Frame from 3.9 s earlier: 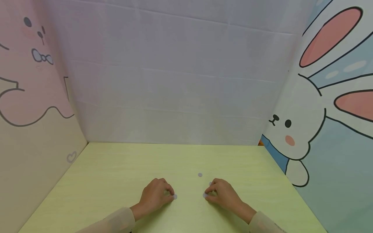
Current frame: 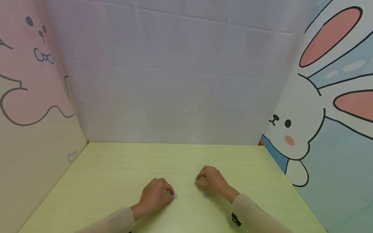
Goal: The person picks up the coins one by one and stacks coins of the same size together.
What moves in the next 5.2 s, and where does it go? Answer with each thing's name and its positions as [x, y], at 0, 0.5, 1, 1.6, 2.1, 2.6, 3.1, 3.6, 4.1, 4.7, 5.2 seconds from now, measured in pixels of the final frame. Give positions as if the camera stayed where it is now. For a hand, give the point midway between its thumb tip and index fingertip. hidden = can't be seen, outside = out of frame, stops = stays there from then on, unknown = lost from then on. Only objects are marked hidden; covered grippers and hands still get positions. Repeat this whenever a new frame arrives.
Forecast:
small silver coin: [196, 181] [181, 194] [175, 195] stops
right hand: [195, 182] [181, 193] [174, 194] [175, 195] [175, 196] [175, 195] [175, 195] [188, 190] [204, 192] [206, 196] [202, 195]

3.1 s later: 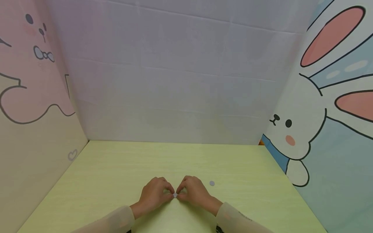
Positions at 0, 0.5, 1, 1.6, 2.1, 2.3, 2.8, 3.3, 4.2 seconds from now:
left hand: [173, 195] [173, 196] [174, 196] [174, 196] [173, 196] [173, 196] [174, 195] [188, 193] [198, 194]
right hand: [176, 195] [189, 189] [205, 192] [207, 196] [203, 195] stops

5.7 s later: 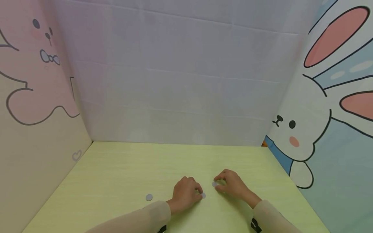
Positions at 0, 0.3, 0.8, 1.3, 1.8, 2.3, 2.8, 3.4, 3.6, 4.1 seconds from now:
medium silver coin: [214, 184] [215, 185] [215, 185] [214, 185] [209, 190] [204, 194] stops
right hand: [214, 184] [214, 184] [213, 184] [213, 185] [209, 190] [204, 193] stops

